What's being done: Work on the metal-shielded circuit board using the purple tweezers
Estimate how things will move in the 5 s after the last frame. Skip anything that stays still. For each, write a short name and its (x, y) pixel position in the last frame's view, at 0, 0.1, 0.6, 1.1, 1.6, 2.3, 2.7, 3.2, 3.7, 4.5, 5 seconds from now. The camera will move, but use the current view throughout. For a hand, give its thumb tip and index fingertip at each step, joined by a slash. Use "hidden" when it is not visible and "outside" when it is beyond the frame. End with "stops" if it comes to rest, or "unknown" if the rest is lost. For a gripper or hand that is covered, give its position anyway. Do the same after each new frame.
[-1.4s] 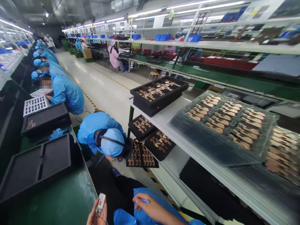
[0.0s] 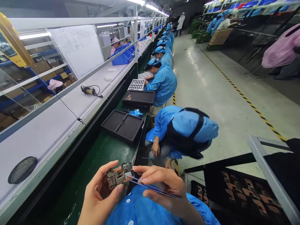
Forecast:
metal-shielded circuit board: (120, 175) (121, 175) (128, 166) (131, 156) (135, 152) (149, 136) (143, 127) (132, 134) (127, 146) (80, 167) (72, 171)
purple tweezers: (152, 187) (153, 185) (159, 169) (160, 156) (163, 152) (174, 136) (166, 129) (155, 131) (148, 164) (95, 145) (92, 142)
left hand: (126, 182)/(117, 164) (126, 181)/(119, 162) (128, 172)/(122, 149) (131, 160)/(124, 141) (137, 153)/(128, 138) (153, 134)/(145, 129) (147, 128)/(143, 122) (135, 137)/(132, 126) (130, 151)/(127, 143) (78, 181)/(71, 172) (77, 175)/(71, 169)
right hand: (145, 197)/(144, 185) (145, 197)/(144, 183) (152, 178)/(150, 169) (153, 165)/(152, 157) (156, 160)/(154, 152) (168, 137)/(166, 137) (164, 132)/(162, 131) (150, 136)/(148, 133) (160, 169)/(151, 162) (80, 145)/(96, 150) (80, 151)/(76, 138)

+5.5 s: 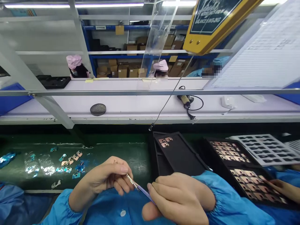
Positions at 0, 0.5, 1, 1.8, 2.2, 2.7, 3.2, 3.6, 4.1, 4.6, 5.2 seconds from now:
metal-shielded circuit board: (130, 179) (121, 156) (106, 165) (99, 158) (110, 155) (112, 165) (115, 167) (118, 161) (112, 155) (108, 153) (106, 152)
purple tweezers: (146, 194) (162, 160) (127, 129) (133, 128) (142, 154) (146, 163) (150, 177) (135, 174) (135, 132) (121, 127) (126, 129)
left hand: (129, 169)/(131, 177) (123, 162)/(120, 154) (107, 155)/(106, 163) (100, 152)/(98, 157) (114, 157)/(108, 152) (118, 168)/(113, 160) (122, 172)/(116, 163) (124, 164)/(114, 157) (116, 157)/(109, 153) (111, 153)/(107, 152) (108, 152)/(105, 150)
right hand: (142, 200)/(139, 197) (154, 164)/(155, 162) (124, 127)/(122, 123) (130, 124)/(127, 123) (133, 162)/(135, 153) (137, 181)/(136, 167) (139, 186)/(140, 181) (137, 188)/(135, 194) (128, 127)/(128, 130) (119, 124)/(117, 124) (122, 124)/(121, 124)

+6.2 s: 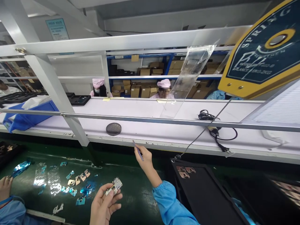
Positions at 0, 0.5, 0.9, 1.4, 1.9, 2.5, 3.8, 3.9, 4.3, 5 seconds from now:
metal-shielded circuit board: (114, 187) (118, 185) (108, 181) (104, 202) (105, 211) (110, 198) (108, 184) (110, 184) (106, 185) (111, 203)
purple tweezers: (139, 151) (139, 158) (143, 158) outside outside outside (144, 155) (143, 152) (147, 170) outside
left hand: (115, 189)/(112, 185) (117, 185)/(116, 182) (111, 184)/(108, 177) (107, 211)/(103, 197) (106, 221)/(104, 205) (113, 206)/(110, 194) (111, 186)/(109, 181) (112, 187)/(110, 182) (108, 188)/(107, 182) (113, 210)/(111, 199)
right hand: (136, 149)/(134, 146) (136, 153)/(134, 150) (138, 153)/(137, 152) outside/(118, 222) outside outside (137, 149)/(138, 147) (137, 147)/(137, 145) (138, 162)/(140, 161) (126, 223)/(126, 222)

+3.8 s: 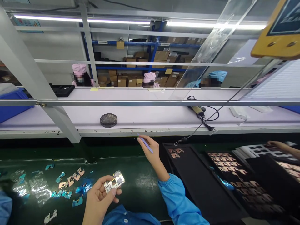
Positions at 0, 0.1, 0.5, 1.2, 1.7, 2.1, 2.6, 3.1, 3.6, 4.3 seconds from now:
metal-shielded circuit board: (114, 182) (116, 183) (112, 184) (124, 204) (126, 209) (127, 211) (129, 219) outside outside outside
purple tweezers: (146, 144) (144, 141) (152, 158) outside outside outside outside outside outside outside
left hand: (119, 185)/(114, 178) (120, 186)/(116, 179) (117, 188)/(111, 180) (127, 212)/(123, 200) (130, 217)/(123, 204) (133, 219)/(124, 205) outside/(125, 212) outside outside outside
right hand: (139, 139)/(138, 136) (138, 137)/(137, 134) (142, 152)/(143, 150) (147, 224)/(150, 224) outside outside outside outside outside outside

